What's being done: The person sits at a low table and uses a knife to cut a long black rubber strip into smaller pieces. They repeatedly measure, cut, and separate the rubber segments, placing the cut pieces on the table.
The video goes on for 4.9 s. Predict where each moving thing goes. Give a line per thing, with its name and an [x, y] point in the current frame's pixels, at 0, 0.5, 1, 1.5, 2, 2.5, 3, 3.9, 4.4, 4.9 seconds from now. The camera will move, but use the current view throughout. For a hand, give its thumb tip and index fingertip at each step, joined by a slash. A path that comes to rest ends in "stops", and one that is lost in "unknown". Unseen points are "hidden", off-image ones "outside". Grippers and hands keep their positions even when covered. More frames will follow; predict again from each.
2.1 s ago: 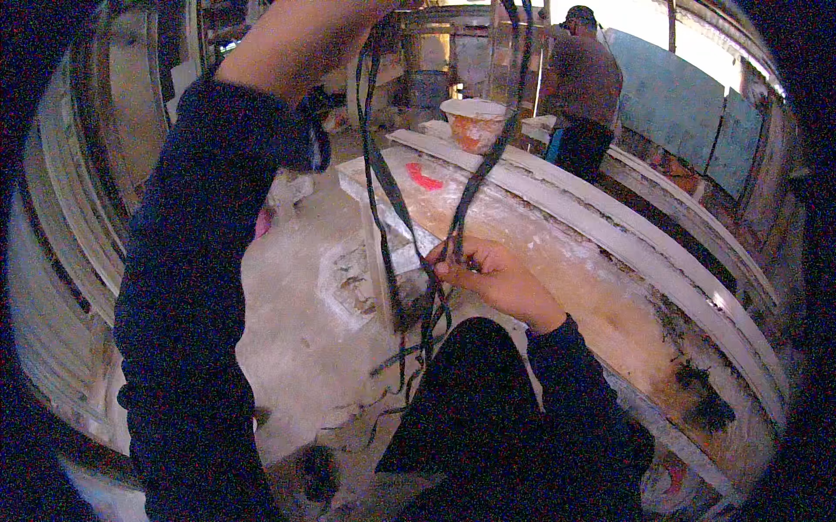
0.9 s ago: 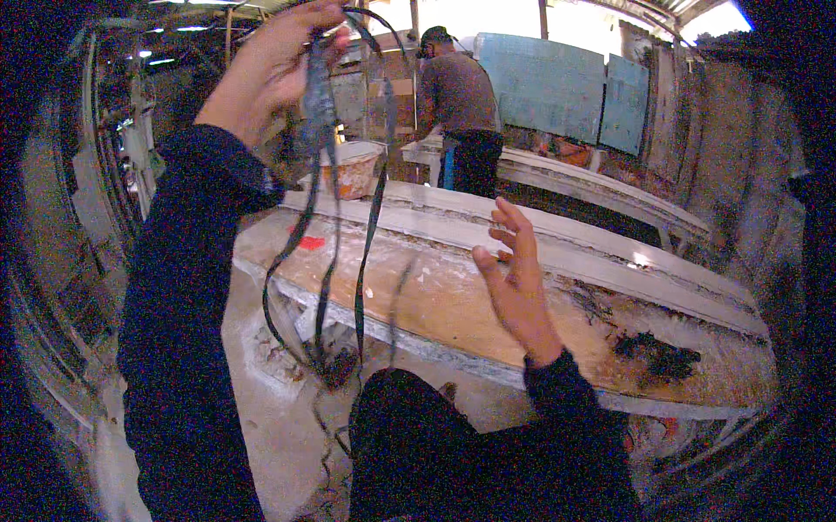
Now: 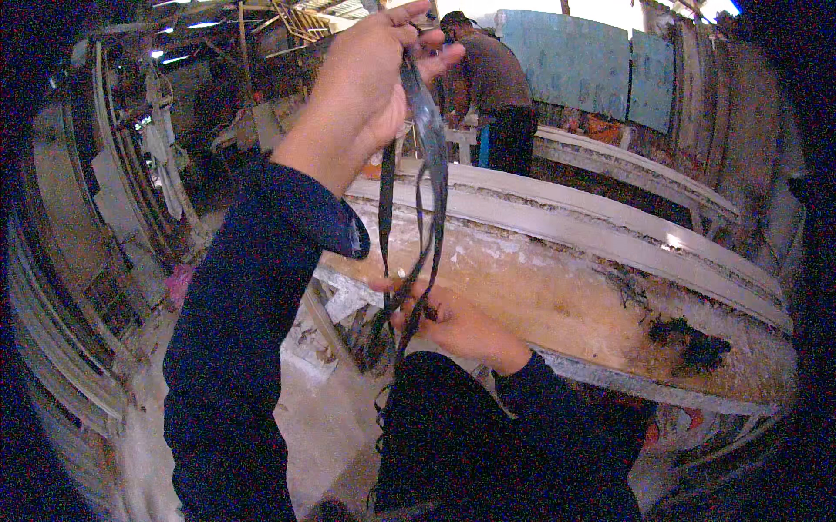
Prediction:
long black rubber strip: [425, 222] [510, 205] [506, 209] [532, 336] [439, 349] [568, 401] [593, 337] [587, 301] [582, 294] [577, 296]
left hand: [415, 19]/[424, 6] [479, 92]/[499, 85] [426, 116]/[426, 99] [475, 366]/[456, 308] [345, 353]/[351, 341] [289, 362]/[291, 356] [434, 340]/[428, 287] [555, 303]/[552, 297] [564, 320]/[564, 313] [565, 314]/[562, 311]
right hand: [398, 324]/[379, 288] [514, 295]/[507, 307] [598, 284]/[590, 305] [602, 341]/[596, 342] [752, 318]/[749, 309] [782, 347]/[788, 337] [695, 315]/[702, 302] [656, 334]/[646, 328] [591, 305]/[590, 304] [584, 306]/[583, 306]

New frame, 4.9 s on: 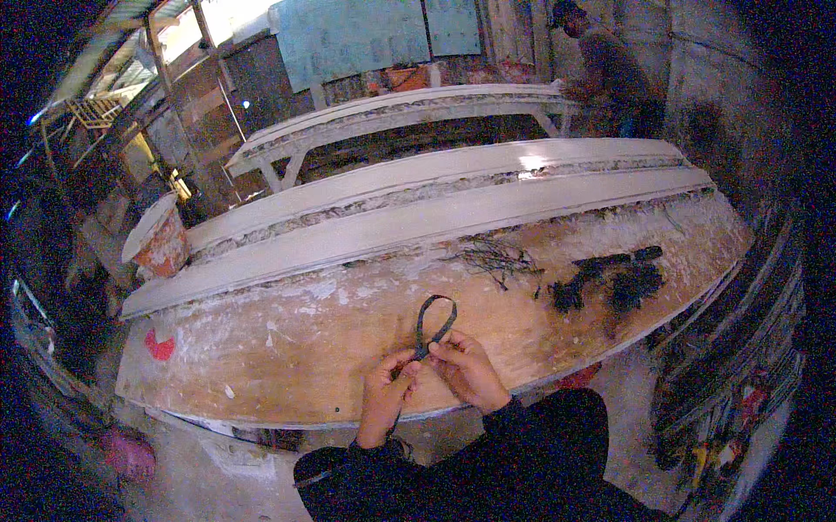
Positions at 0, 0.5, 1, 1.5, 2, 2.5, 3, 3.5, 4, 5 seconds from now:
long black rubber strip: [423, 333] [433, 342] [433, 354] stops
left hand: [419, 363]/[416, 354] [418, 369]/[417, 365] [405, 380]/[406, 383] [409, 387]/[408, 378] [418, 388]/[416, 377] [415, 390]/[415, 382] [406, 380]/[408, 377] [405, 378]/[407, 381] [406, 382]/[408, 381] [405, 386]/[406, 380]
right hand: [438, 346]/[437, 345] [455, 329]/[441, 317] [468, 324]/[460, 316] [456, 334]/[456, 330] [458, 334]/[462, 333] [462, 331]/[469, 332] [456, 334]/[466, 335] [454, 335]/[467, 335] [474, 324]/[475, 323] [471, 322]/[474, 318]

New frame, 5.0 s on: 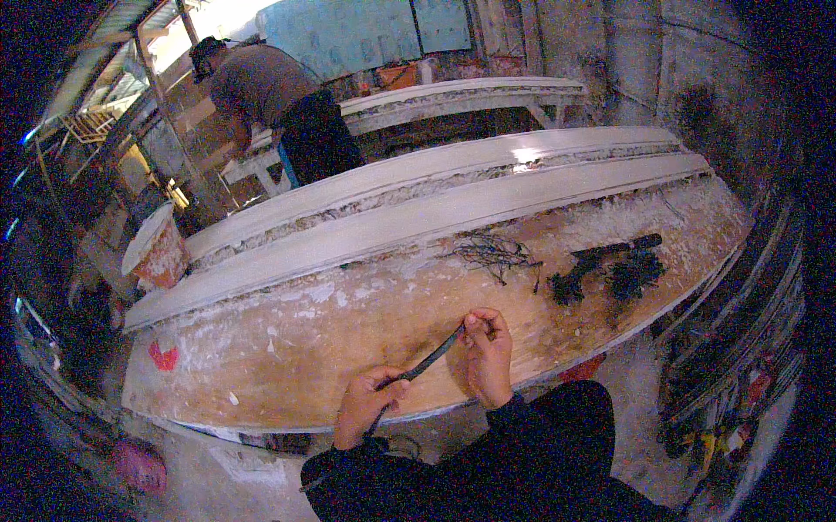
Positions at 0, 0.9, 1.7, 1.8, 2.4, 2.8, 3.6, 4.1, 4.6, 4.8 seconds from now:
long black rubber strip: [434, 355] [412, 347] [421, 401] [417, 396] [423, 400] [422, 402] [350, 420] [356, 414] [378, 398] [388, 396]
left hand: [407, 385]/[408, 379] [369, 371]/[368, 364] [408, 402]/[410, 387] [401, 397]/[399, 380] [409, 404]/[415, 382] [412, 404]/[418, 383] [269, 399]/[276, 392] [228, 410]/[229, 394] [259, 386]/[262, 381] [280, 375]/[282, 372]
right hand: [470, 318]/[474, 314] [461, 331]/[459, 320] [430, 412]/[429, 404] [428, 404]/[429, 397] [422, 400]/[431, 397] [421, 400]/[431, 393] [421, 430]/[415, 433] [479, 409]/[480, 412] [493, 395]/[502, 404] [499, 397]/[513, 407]

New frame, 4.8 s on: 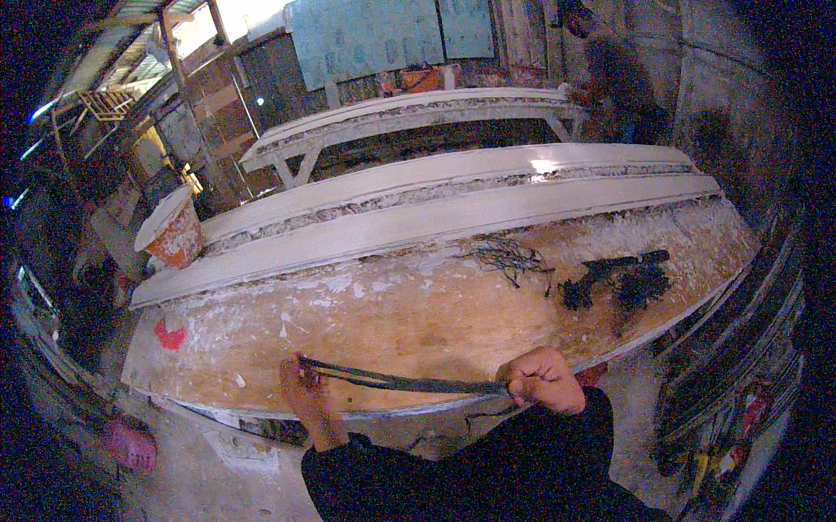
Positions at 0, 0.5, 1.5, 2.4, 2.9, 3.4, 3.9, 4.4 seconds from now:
long black rubber strip: [402, 384] [473, 427] [446, 387] [432, 389] [389, 411] [368, 409] [380, 391] [384, 415]
left hand: [292, 359]/[295, 356] [469, 432]/[458, 385] [446, 394]/[455, 384] [444, 395]/[438, 371] [320, 378]/[344, 384] [247, 384]/[263, 382] [268, 375]/[271, 358] [489, 445]/[486, 393]
right hand: [512, 388]/[523, 400] [515, 416]/[529, 416] [462, 389]/[459, 385] [433, 394]/[438, 350] [403, 433]/[397, 398] [447, 416]/[450, 415] [471, 396]/[471, 397] [481, 437]/[466, 427]

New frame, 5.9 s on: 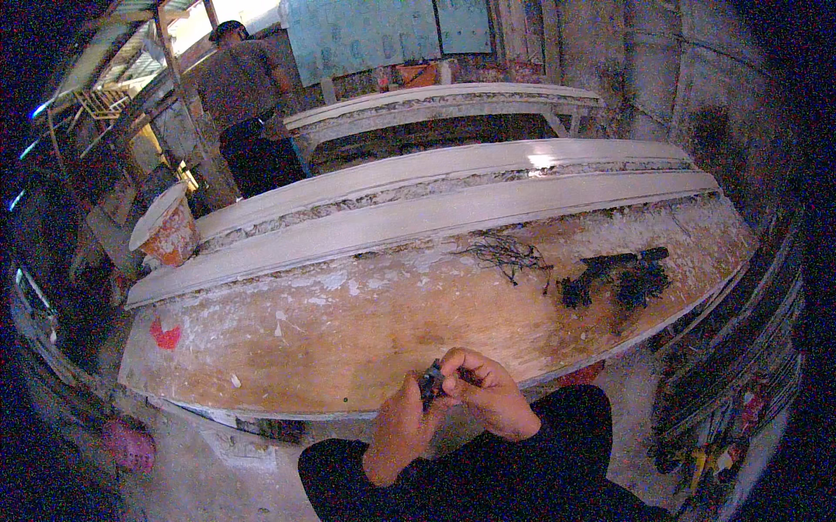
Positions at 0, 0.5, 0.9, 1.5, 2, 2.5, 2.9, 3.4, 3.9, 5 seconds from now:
long black rubber strip: [430, 384] [406, 411] [379, 425] [360, 400] [362, 430] [432, 411] [438, 398] [443, 395] [383, 433] [447, 359]
left hand: [449, 396]/[425, 384] [396, 385]/[399, 383] [307, 383]/[326, 390] [261, 381]/[258, 363] [482, 425]/[468, 374] [526, 409]/[528, 375] [502, 399]/[494, 382] [453, 417]/[456, 398] [416, 413]/[427, 396] [450, 365]/[454, 357]
right hand: [442, 385]/[444, 381] [416, 421]/[417, 359] [403, 452]/[381, 422] [454, 416]/[450, 410] [483, 424]/[468, 409] [581, 369]/[572, 341] [593, 343]/[582, 317] [621, 299]/[598, 267] [520, 384]/[503, 365] [459, 372]/[465, 366]

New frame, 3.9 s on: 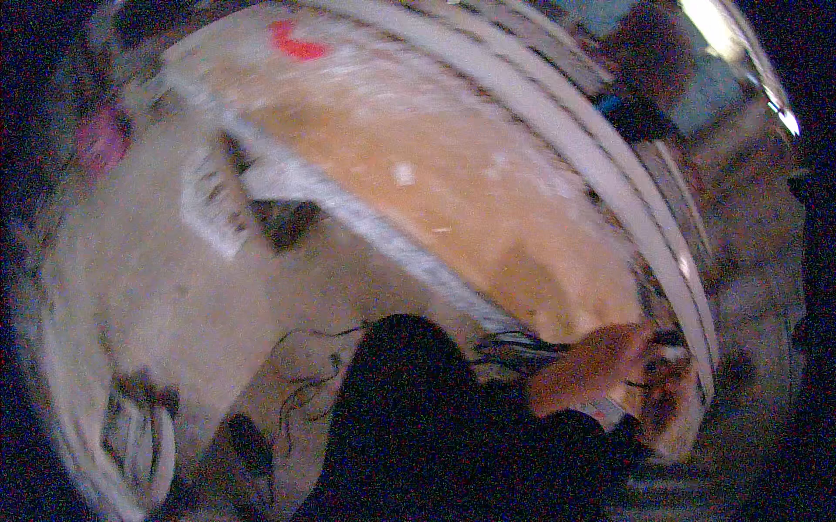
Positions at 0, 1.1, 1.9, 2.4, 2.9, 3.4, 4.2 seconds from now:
long black rubber strip: [529, 350] [612, 328] [584, 312] [558, 297] [569, 293] [547, 309] [619, 338]
left hand: [650, 367]/[644, 356] [610, 333]/[598, 326] [584, 277]/[582, 286] [548, 215]/[567, 227] [557, 216]/[546, 190] [590, 381]/[618, 348] [609, 345]/[603, 330]
right hand: [687, 386]/[686, 370] [619, 345]/[627, 345] [568, 358]/[589, 307] [552, 357]/[544, 331] [580, 362]/[567, 343] [567, 373]/[560, 356] [634, 362]/[630, 360]

